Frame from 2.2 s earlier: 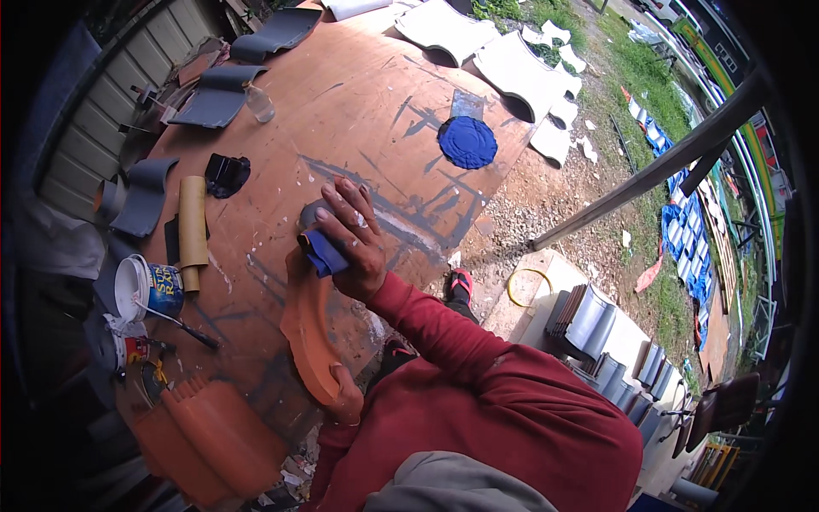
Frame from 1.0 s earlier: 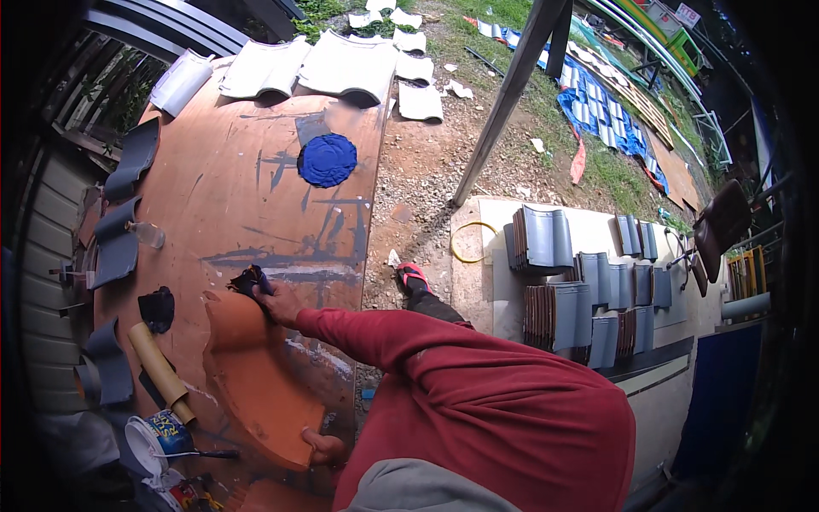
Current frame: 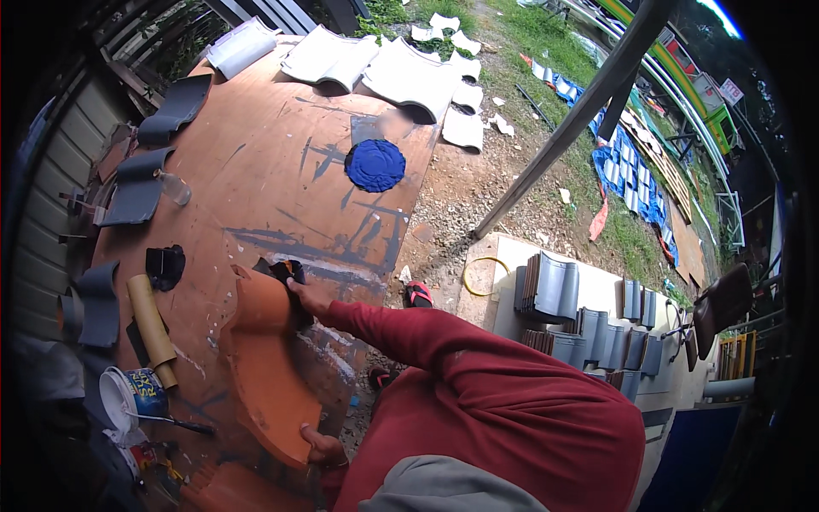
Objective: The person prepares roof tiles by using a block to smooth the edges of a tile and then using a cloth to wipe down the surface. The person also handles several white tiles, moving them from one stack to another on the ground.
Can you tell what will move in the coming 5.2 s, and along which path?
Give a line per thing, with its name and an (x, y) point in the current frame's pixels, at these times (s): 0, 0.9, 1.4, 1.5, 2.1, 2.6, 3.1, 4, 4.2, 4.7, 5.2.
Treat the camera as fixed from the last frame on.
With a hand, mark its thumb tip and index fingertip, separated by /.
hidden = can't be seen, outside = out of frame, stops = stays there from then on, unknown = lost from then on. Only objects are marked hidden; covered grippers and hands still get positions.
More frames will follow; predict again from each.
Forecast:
curved terracotta roof tile: (266, 367) (234, 377) (232, 384) (245, 377) (251, 374) (259, 391) (260, 397) (236, 434) (236, 434) (236, 434) (258, 389)
dark blue cloth: (287, 273) (289, 286) (254, 282) (276, 263) (304, 256) (285, 317) (274, 321) (266, 396) (266, 396) (266, 396) (286, 352)
dark folded sandpaper: (266, 269) (268, 270) (269, 246) (275, 227) (280, 217) (281, 287) (279, 289) stops
curved terracotta roof tile: (243, 493) (243, 493) (243, 493) (243, 493) (243, 493) (243, 493) (243, 493) outside outside outside outside
left hand: (299, 427)/(287, 422) (263, 424)/(258, 418) (283, 426)/(273, 421) (298, 419)/(278, 414) (284, 446)/(266, 437) (225, 419)/(227, 420) (252, 412)/(227, 414) outside outside outside (252, 444)/(222, 444)
right hand: (284, 275)/(282, 285) (282, 295)/(288, 300) (255, 267)/(246, 267) (266, 247)/(257, 253) (288, 280)/(278, 257) (276, 307)/(277, 316) (263, 324)/(266, 316) outside/(234, 488) outside/(235, 487) (256, 492)/(245, 473) (283, 349)/(288, 295)

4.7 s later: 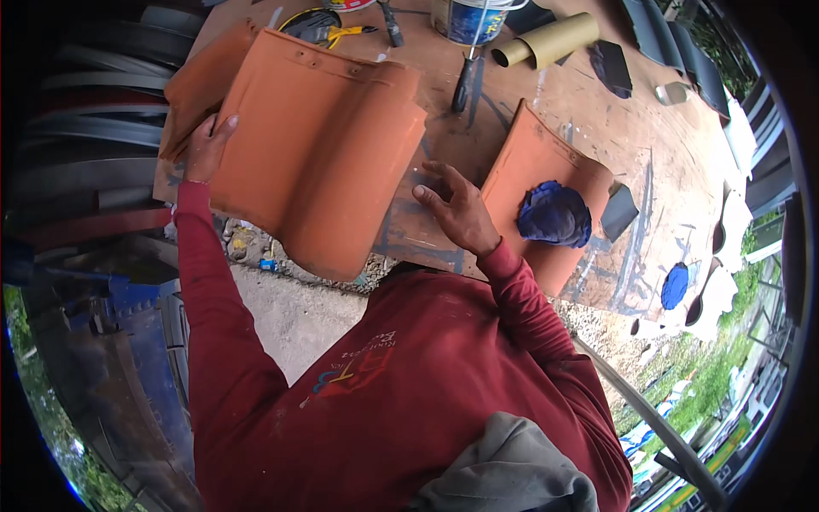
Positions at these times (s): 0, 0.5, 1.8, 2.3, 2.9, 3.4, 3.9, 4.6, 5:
curved terracotta roof tile: (537, 192) (547, 194) (308, 145) (312, 140) (332, 138) stops
dark blue cloth: (554, 215) (558, 213) (373, 160) (341, 170) (315, 176) stops
left hand: (235, 116)/(240, 112) (527, 210)/(531, 170) (196, 105)/(198, 95) (176, 167)/(176, 163) (164, 94)/(166, 88) (236, 30)/(242, 37) (231, 27)/(235, 30) (146, 55)/(153, 39) (324, 379)/(335, 371)
right hand: (419, 190)/(431, 167) (567, 214)/(604, 216) (386, 166)/(430, 148) (372, 167)/(424, 139) (304, 180)/(351, 173) (173, 166)/(192, 158) (178, 172)/(193, 160) (187, 303)/(208, 267) (343, 390)/(359, 367)

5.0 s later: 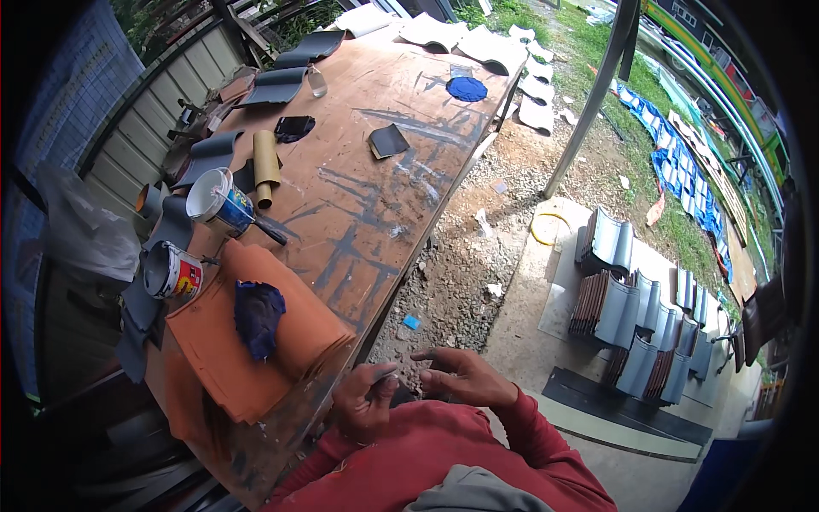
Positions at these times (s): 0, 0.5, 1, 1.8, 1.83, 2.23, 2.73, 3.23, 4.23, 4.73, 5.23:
white roof tile: (493, 49) (493, 49) (493, 49) (493, 49) (493, 49) (493, 49) (491, 48) (493, 62) (433, 38) stops
left hand: (387, 380)/(383, 366) (458, 239)/(456, 237) (499, 141)/(496, 141) (507, 66)/(497, 56) (508, 66)/(497, 56) (525, 68)/(508, 56) (514, 68)/(499, 62) (492, 74)/(496, 82) (424, 43)/(419, 52) (432, 51)/(434, 62) (440, 53)/(443, 65)
right hand: (423, 378)/(415, 361) (497, 283)/(494, 271) (543, 195)/(545, 186) (544, 78)/(541, 77) (541, 76)/(537, 75) (526, 51)/(520, 53) (518, 42)/(518, 43) (495, 52)/(496, 55) (436, 30)/(436, 29) (454, 30)/(453, 33) (454, 28)/(453, 30)

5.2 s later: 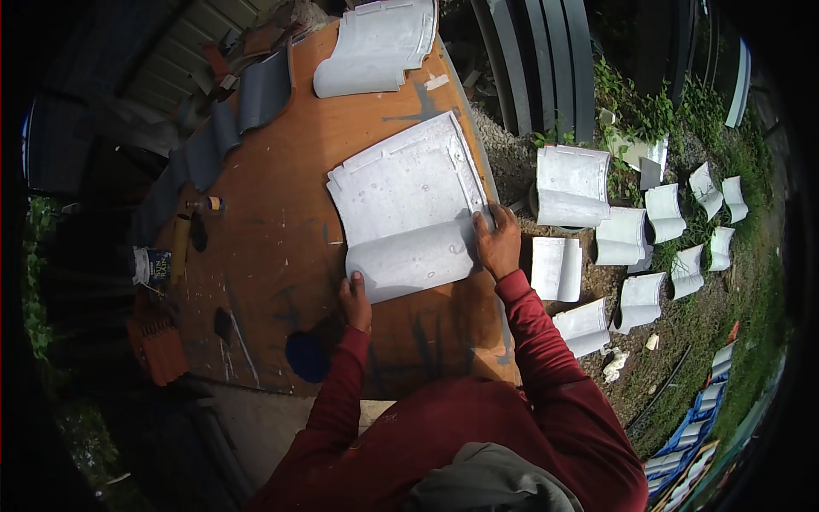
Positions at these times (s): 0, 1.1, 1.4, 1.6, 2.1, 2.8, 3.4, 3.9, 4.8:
left hand: (351, 272)/(360, 279) (337, 286)/(325, 283) (331, 284)/(317, 283) (336, 276)/(320, 274) (337, 267)/(316, 266) (376, 313)/(373, 303) (515, 283)/(517, 277) (503, 295)/(505, 287) (504, 290)/(506, 285)
right hand: (480, 215)/(491, 205) (423, 75)/(419, 63) (450, 74)/(448, 73) (580, 193)/(578, 192) (502, 458)/(506, 455) (531, 430)/(534, 428) (590, 295)/(596, 289) (584, 182)/(595, 168) (583, 197)/(595, 183)

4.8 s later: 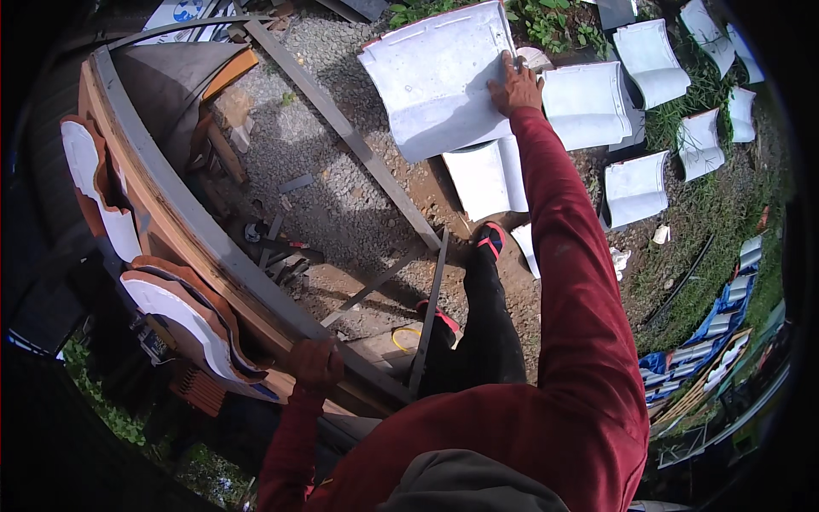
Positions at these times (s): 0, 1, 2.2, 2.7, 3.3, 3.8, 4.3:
left hand: (332, 345)/(332, 340) (347, 333)/(349, 327) (382, 417)/(381, 412) (387, 428)/(387, 425) (372, 403)/(369, 397) (392, 415)/(391, 411) (383, 405)/(385, 401)
right hand: (490, 81)/(505, 49) (545, 327)/(551, 327) (513, 373)/(524, 363) (512, 377)/(520, 371) (492, 369)/(499, 363) (295, 405)/(276, 399) (285, 395)/(265, 392)

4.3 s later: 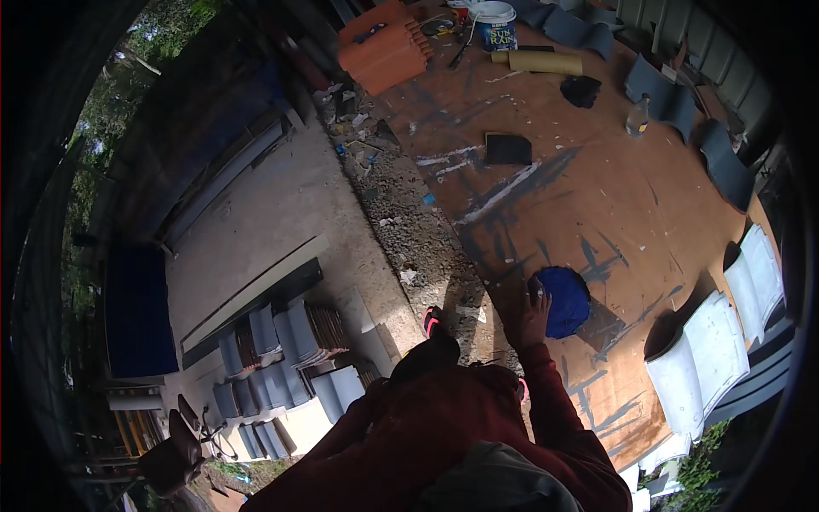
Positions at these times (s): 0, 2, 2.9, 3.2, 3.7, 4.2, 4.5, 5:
small stack of terracotta tiles: hidden (348, 4) outside (379, 1) (344, 10) (297, 41) (292, 61) (298, 107)
left hand: (392, 380)/(391, 377) (311, 115)/(315, 118) (405, 8)/(406, 14) (411, 12)/(411, 24) (359, 26)/(365, 36) (308, 65)/(315, 74) (310, 81)/(316, 94) (339, 116)/(341, 131)
right hand: (508, 310)/(523, 280) (310, 47)/(325, 47) (381, 26)/(394, 36) (383, 30)/(392, 35) (371, 43)/(375, 44) (323, 80)/(334, 82) (313, 109)/(323, 110) (301, 183)/(316, 188)

